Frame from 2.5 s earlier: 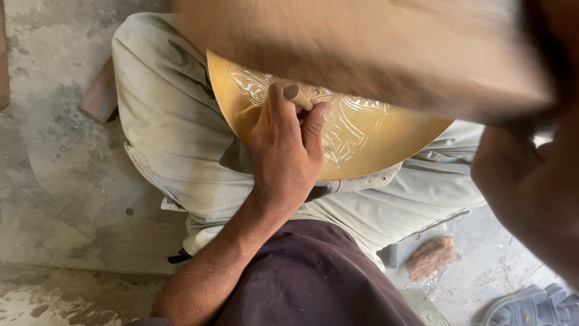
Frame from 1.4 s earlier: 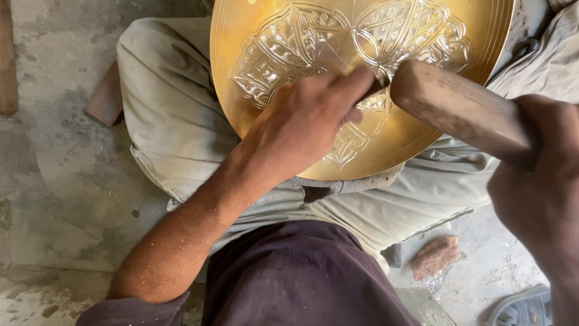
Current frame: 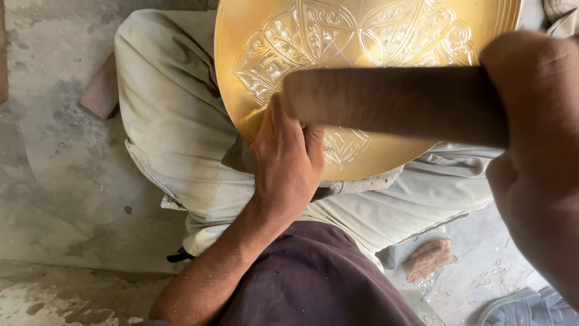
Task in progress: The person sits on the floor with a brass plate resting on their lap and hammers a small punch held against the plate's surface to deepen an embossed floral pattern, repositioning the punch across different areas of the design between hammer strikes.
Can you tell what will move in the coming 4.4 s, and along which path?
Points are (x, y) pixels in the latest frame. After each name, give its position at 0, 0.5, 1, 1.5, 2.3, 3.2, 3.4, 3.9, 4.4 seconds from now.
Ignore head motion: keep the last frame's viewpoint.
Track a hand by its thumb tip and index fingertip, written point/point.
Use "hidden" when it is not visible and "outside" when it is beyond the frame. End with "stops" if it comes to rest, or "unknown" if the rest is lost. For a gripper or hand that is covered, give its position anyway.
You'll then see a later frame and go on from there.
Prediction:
wooden mallet stick: (434, 101) (426, 126) (556, 71) (453, 54) (410, 95) (440, 163) (494, 152) (533, 27) (472, 154)
small metal punch: hidden hidden (346, 91) (314, 101) hidden (381, 119) (342, 69) (329, 72) (308, 76)
left hand: (325, 113)/(303, 95) (324, 118)/(304, 90) (348, 110)/(344, 79) (334, 119)/(314, 103) (326, 120)/(300, 107) (354, 113)/(365, 103) (352, 96)/(347, 59) (341, 94)/(328, 74) (323, 97)/(312, 82)
right hand: (475, 101)/(491, 61) (495, 118)/(489, 80) (519, 121)/(522, 89) (512, 105)/(488, 56) (493, 106)/(492, 72) (453, 181)/(468, 166) (449, 182)/(464, 177) (510, 77)/(549, 24) (473, 170)/(505, 144)

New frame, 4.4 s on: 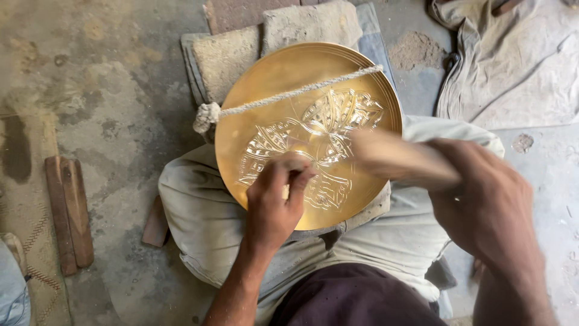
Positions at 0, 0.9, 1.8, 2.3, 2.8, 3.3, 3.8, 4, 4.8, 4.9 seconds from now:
round engraved brass plate: (308, 136) (319, 150) (327, 129) stops
wooden mallet stick: (421, 165) (403, 261) (409, 228) (485, 167) (501, 76) (484, 145) (487, 138) (509, 117) (488, 145) (475, 143)
small metal punch: (297, 166) (255, 227) (272, 203) (346, 133) (357, 130) (377, 140) (378, 143) (371, 139) (363, 134) (370, 140)
left hand: (310, 173)/(301, 167) (272, 227)/(258, 225) (291, 205)/(279, 196) (360, 145)/(346, 124) (370, 144)/(358, 123) (369, 147)/(378, 135) (356, 148)/(382, 141) (365, 150)/(373, 134) (370, 151)/(364, 130) (373, 157)/(370, 133)
right hand: (429, 175)/(437, 150) (406, 137)/(406, 132) (391, 234)/(413, 195) (444, 195)/(469, 177) (477, 124)/(483, 93) (467, 182)/(477, 146) (459, 176)/(472, 143) (460, 157)/(481, 123) (452, 183)/(471, 163) (448, 189)/(466, 172)

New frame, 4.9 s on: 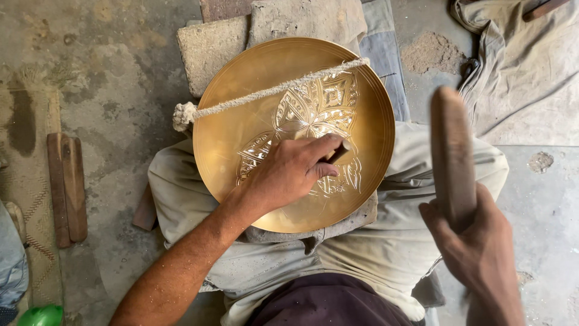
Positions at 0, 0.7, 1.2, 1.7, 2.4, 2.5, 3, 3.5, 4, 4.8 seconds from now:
wooden mallet stick: (454, 168) (459, 213) (436, 247) (471, 198) (453, 202) (408, 217) (427, 231) (448, 219) (384, 159) (305, 169)
small metal punch: (337, 153) (358, 176) (355, 198) (338, 164) (351, 176) (353, 184) (350, 163) (351, 178) (323, 160) (283, 189)
left hand: (339, 172)/(338, 145) (334, 170)/(357, 174) (335, 187)/(357, 195) (339, 184)/(339, 159) (332, 175)/(353, 173) (335, 177)/(348, 181) (333, 173)/(350, 163) (331, 176)/(348, 172) (319, 171)/(321, 157) (300, 181)/(285, 178)
right hand: (424, 213)/(449, 196) (401, 237)/(431, 226) (378, 254)/(419, 238) (426, 221)/(464, 202) (413, 238)/(433, 213) (410, 245)/(436, 221) (398, 254)/(427, 234) (410, 235)/(447, 212) (447, 168)/(439, 140) (398, 163)/(353, 133)

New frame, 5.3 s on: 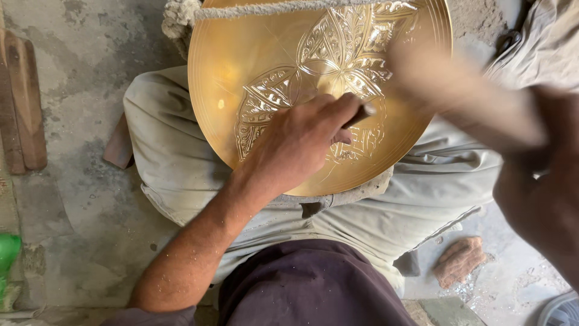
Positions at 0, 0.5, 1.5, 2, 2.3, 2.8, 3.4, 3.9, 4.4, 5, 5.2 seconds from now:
wooden mallet stick: (489, 113) (462, 155) (431, 104) (467, 79) (470, 95) (505, 149) (464, 182) (461, 75) (459, 157) (461, 193) (480, 195)
small metal punch: (358, 116) (363, 131) (322, 119) (329, 111) (333, 114) (367, 132) (342, 109) (315, 124) (368, 140) (373, 143) (375, 154)
left hand: (347, 127)/(353, 110) (346, 139)/(363, 121) (337, 132)/(325, 118) (344, 128)/(331, 110) (346, 129)/(335, 109) (351, 138)/(370, 127) (355, 127)/(356, 114) (339, 139)/(319, 133) (353, 145)/(367, 133) (357, 154)/(371, 136) (351, 151)/(374, 143)
right hand: (527, 135)/(521, 114) (493, 174)/(504, 166) (481, 118)/(472, 82) (516, 125)/(506, 80) (486, 127)/(480, 89) (470, 172)/(496, 143) (445, 190)/(466, 179) (463, 128)/(478, 82) (477, 177)/(492, 158) (427, 210)/(455, 195) (425, 196)/(454, 183)

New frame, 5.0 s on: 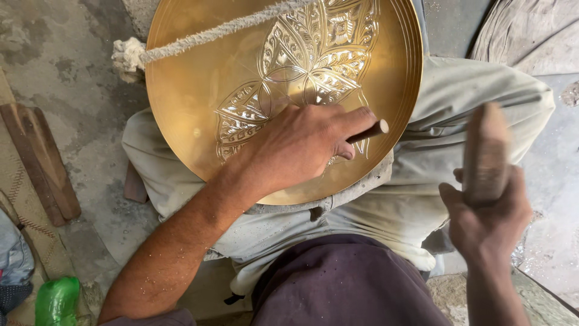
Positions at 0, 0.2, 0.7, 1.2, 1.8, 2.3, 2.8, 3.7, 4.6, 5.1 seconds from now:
round engraved brass plate: (284, 81) (284, 81) (284, 81) (284, 81) (284, 81) (296, 90) (298, 71) stops
wooden mallet stick: (486, 163) (508, 163) (429, 97) (473, 45) (544, 101) (569, 186) (534, 162) outside (415, 18) (388, 34)
small metal punch: (368, 132) (375, 142) (321, 126) (300, 124) (272, 167) (185, 188) (146, 184) (293, 80) (301, 90) hidden
left hand: (354, 147)/(365, 125) (348, 144)/(371, 131) (332, 142)/(320, 122) (316, 136)/(299, 132) (292, 171)/(277, 164) (215, 197)/(191, 179) (191, 187)/(167, 182) (326, 88)/(306, 87) (325, 86)/(310, 85) (323, 88)/(306, 88)
right hand: (450, 189)/(480, 167) (444, 175)/(474, 155) (463, 99)/(466, 75) (476, 105)/(483, 68) (519, 128)/(539, 106) (518, 194)/(536, 182) (493, 171)/(516, 156) (397, 45)/outside outside (434, 8)/outside

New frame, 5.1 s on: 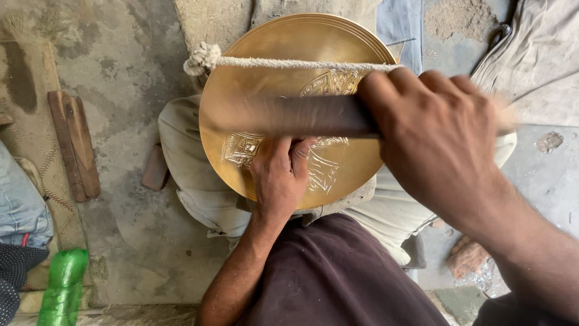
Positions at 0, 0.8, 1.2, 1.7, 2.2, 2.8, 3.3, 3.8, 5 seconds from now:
wooden mallet stick: (353, 116) (362, 119) (318, 109) (325, 117) (348, 104) (360, 125) (351, 130) (347, 99) (345, 118)
small metal punch: hidden hidden hidden (288, 145) (312, 140) (313, 142) stops
left hand: (312, 138)/(301, 135) (312, 141)/(300, 135) (315, 142)/(304, 141) (308, 147)/(300, 143) (321, 154)/(311, 138) (321, 155)/(310, 144) stops
right hand: (381, 106)/(384, 91) (374, 104)/(378, 96) (382, 120)/(384, 105) (379, 141)/(405, 120) (394, 154)/(405, 137) (409, 147)/(413, 128) (408, 156)/(406, 137) (396, 162)/(405, 139) (395, 155)/(406, 141)

